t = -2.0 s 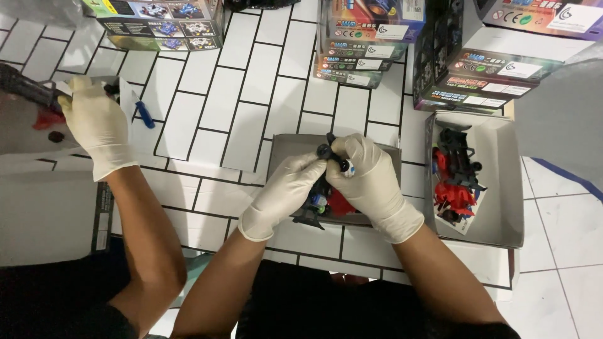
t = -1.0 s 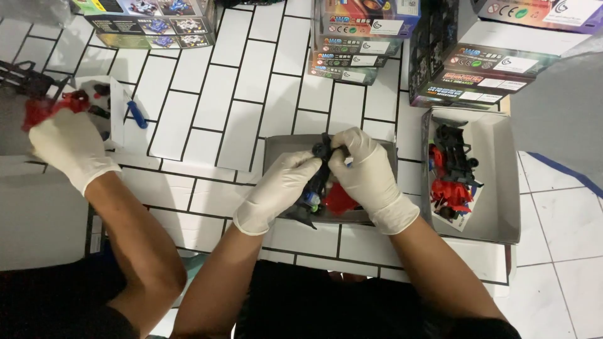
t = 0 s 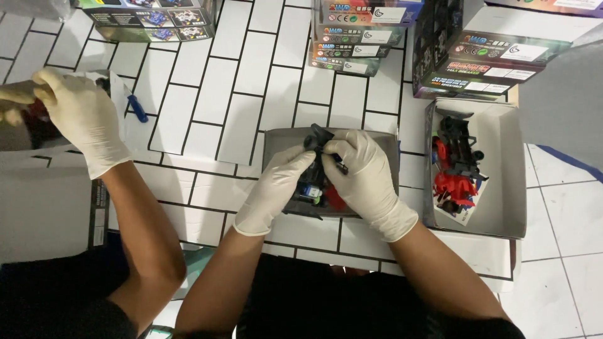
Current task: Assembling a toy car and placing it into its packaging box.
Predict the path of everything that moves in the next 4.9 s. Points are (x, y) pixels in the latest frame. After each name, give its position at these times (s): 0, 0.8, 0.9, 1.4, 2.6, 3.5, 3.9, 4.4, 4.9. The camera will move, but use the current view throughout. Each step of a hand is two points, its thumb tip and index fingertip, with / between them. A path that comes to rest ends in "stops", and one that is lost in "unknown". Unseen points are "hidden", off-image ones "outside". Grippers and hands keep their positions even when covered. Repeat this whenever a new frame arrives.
black toy car chassis: (313, 171) (312, 176) (310, 170) (296, 164) (317, 163) (307, 155) (308, 155) (318, 171) (306, 167)
small dark metal tool: (340, 166) (345, 161) (352, 157) (337, 166) (337, 166) (337, 166) (337, 166) hidden hidden
black toy wheel with metal axle: (324, 151) (329, 152) (329, 152) (322, 136) (339, 147) (376, 130) (426, 157) (420, 153) (361, 163)
black toy wheel: (311, 143) (312, 145) (305, 140) (282, 131) (300, 132) hidden hidden hidden (309, 153)
black toy wheel with metal axle: (308, 197) (318, 203) (317, 200) (314, 188) hidden (300, 186) hidden hidden hidden
gray cardboard box tray with car parts: (475, 169) (475, 169) (475, 169) (475, 169) (475, 169) (475, 169) (475, 169) (460, 169) (458, 164)
left hand: (331, 145)/(328, 145) (321, 151)/(323, 150) (314, 147)/(316, 145) (290, 138)/(293, 126) (296, 125)/(293, 122) (302, 134)/(302, 118) (309, 154)/(304, 147) (316, 154)/(314, 145) (319, 152)/(315, 141)
right hand: (327, 155)/(327, 151) (335, 155)/(336, 150) (342, 151)/(341, 146) (337, 147)/(334, 134) (341, 140)/(338, 159) (362, 128)/(363, 124) (407, 159)/(422, 157) (401, 152)/(408, 147) (349, 167)/(349, 154)

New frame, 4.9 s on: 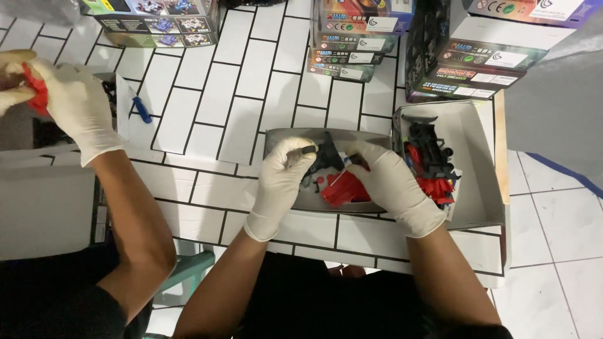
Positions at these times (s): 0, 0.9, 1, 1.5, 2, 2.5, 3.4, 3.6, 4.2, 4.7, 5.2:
black toy wheel with metal axle: (356, 160) hidden hidden hidden hidden hidden (348, 163) (347, 162) (329, 155) (331, 181) hidden
black toy wheel: (307, 150) (339, 157) (339, 161) (336, 163) (333, 165) (330, 167) (326, 177) stops
left hand: (316, 149)/(313, 138) (341, 160)/(343, 147) (340, 160)/(345, 148) (329, 164)/(331, 164) (328, 162)/(330, 165) (326, 162)/(327, 165) (326, 185)/(327, 166) (321, 171)/(322, 154) (335, 157)/(333, 143) (344, 180)/(350, 170) (297, 138)/(300, 128)
right hand: (345, 164)/(345, 152) (344, 163)/(343, 149) (342, 165)/(341, 152) (333, 171)/(332, 162) (336, 169)/(331, 160) (334, 171)/(332, 161) (351, 161)/(345, 157) (352, 167)/(346, 154) (340, 159)/(338, 141) (338, 183)/(331, 194) (349, 173)/(339, 179)

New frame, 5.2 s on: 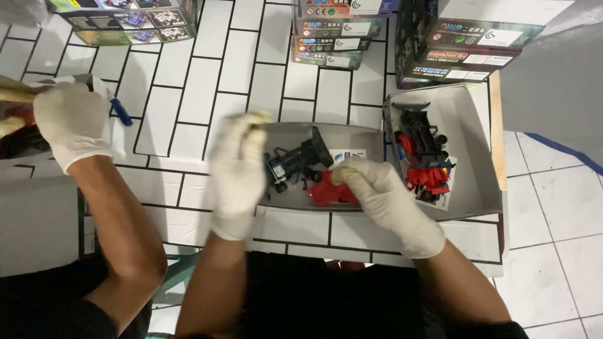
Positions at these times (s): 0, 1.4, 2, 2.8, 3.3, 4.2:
black toy car chassis: (296, 160) (296, 160) (296, 160) (296, 160) (296, 160) (282, 134)
black toy wheel with metal axle: (281, 187) hidden hidden hidden hidden (298, 167)
left hand: (277, 138)/(280, 126) (312, 161)/(317, 154) (320, 160)/(323, 154) (315, 156)/(317, 152) (315, 174)/(325, 156) (281, 138)/(275, 128)
right hand: (337, 170)/(327, 177) (310, 174)/(309, 157) (323, 168)/(318, 157) (327, 165)/(323, 154) (350, 163)/(344, 159) (339, 156)/(330, 144)

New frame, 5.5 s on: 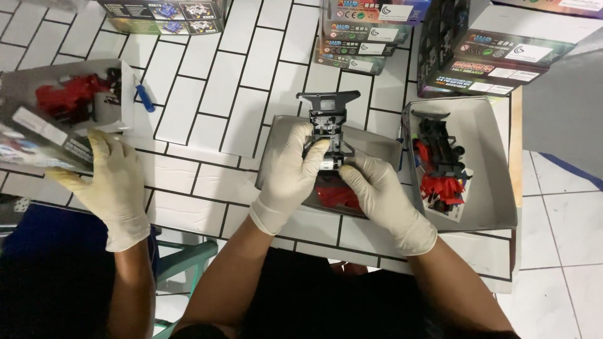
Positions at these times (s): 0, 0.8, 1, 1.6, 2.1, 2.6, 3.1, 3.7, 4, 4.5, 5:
black toy car chassis: (327, 135) (330, 132) (329, 135) (334, 139) (330, 141) (333, 143) (314, 143) (324, 140) (321, 141) (318, 143) (306, 143)
black toy wheel with metal axle: (347, 168) (388, 163) (392, 161) (390, 164) (391, 168) (392, 175) (420, 171) (367, 162) (364, 167) (358, 158) (365, 161)
left hand: (328, 142)/(318, 136) (332, 136)/(328, 134) (328, 140)/(321, 141) (338, 142)/(332, 142) (329, 139)/(330, 136) (334, 144)/(332, 145) (312, 141)/(312, 135) (325, 138)/(318, 140) (319, 138)/(319, 142) (314, 143)/(313, 143) (303, 144)/(294, 138)
right hand: (343, 162)/(334, 170) (375, 162)/(371, 160) (379, 160)/(377, 156) (380, 167)/(378, 161) (378, 174)/(371, 172) (385, 175)/(375, 179) (412, 174)/(403, 168) (355, 168)/(348, 152) (333, 161)/(339, 155) (337, 159)/(342, 154) (340, 163)/(339, 157)

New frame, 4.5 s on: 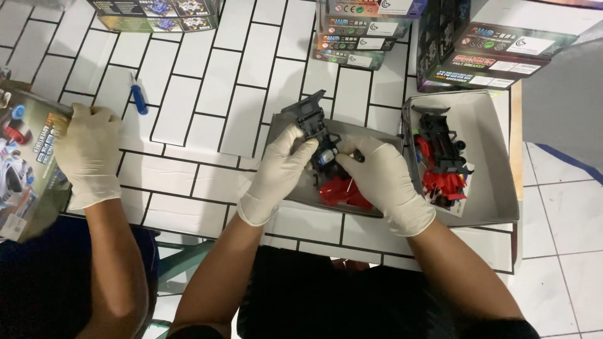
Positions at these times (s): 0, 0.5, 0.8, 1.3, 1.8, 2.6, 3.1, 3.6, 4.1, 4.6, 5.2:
black toy car chassis: (318, 141) (305, 141) (301, 145) (311, 156) stops
black toy wheel with metal axle: (358, 155) (366, 158) (368, 152) (359, 153) (353, 156) (341, 169) hidden hidden hidden hidden hidden
left hand: (314, 141)/(313, 141) (302, 142)/(293, 137) (297, 145)/(292, 137) (304, 147)/(309, 125) (291, 138)/(288, 116) (312, 150)/(310, 123) (315, 161)/(325, 155) (314, 162)/(327, 160) (321, 163)/(333, 166) (320, 167)/(321, 148) (294, 158)/(298, 143)
right hand: (338, 157)/(342, 152) (341, 161)/(340, 155) (350, 152)/(347, 145) (347, 152)/(342, 145) (324, 157)/(336, 141) (313, 170)/(320, 152) (324, 170)/(321, 163) (326, 169)/(321, 165) (330, 172)/(326, 166) (367, 173)/(360, 165) (327, 169)/(320, 145)

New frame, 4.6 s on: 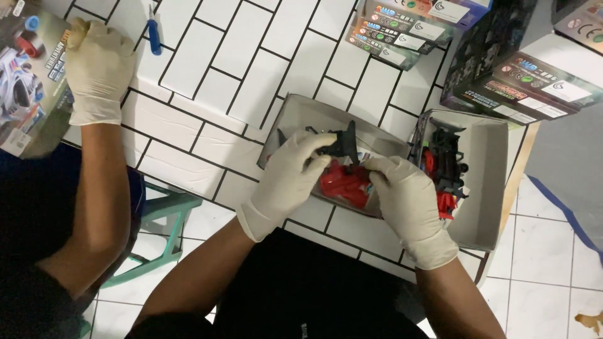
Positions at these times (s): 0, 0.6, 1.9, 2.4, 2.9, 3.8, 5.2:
black toy wheel with metal axle: hidden hidden hidden (349, 171) (331, 157) hidden (352, 167)
left hand: (328, 159)/(333, 142) (305, 144)/(312, 130) (334, 176)/(342, 161) (300, 135)/(297, 120) (337, 158)/(340, 145) (343, 160)/(345, 154) (347, 163)/(346, 151)
right hand: (370, 175)/(366, 166) (333, 161)/(333, 137) (331, 173)/(327, 183) (358, 171)/(355, 161) (360, 166)/(356, 147) (347, 163)/(346, 155) (340, 177)/(351, 152)

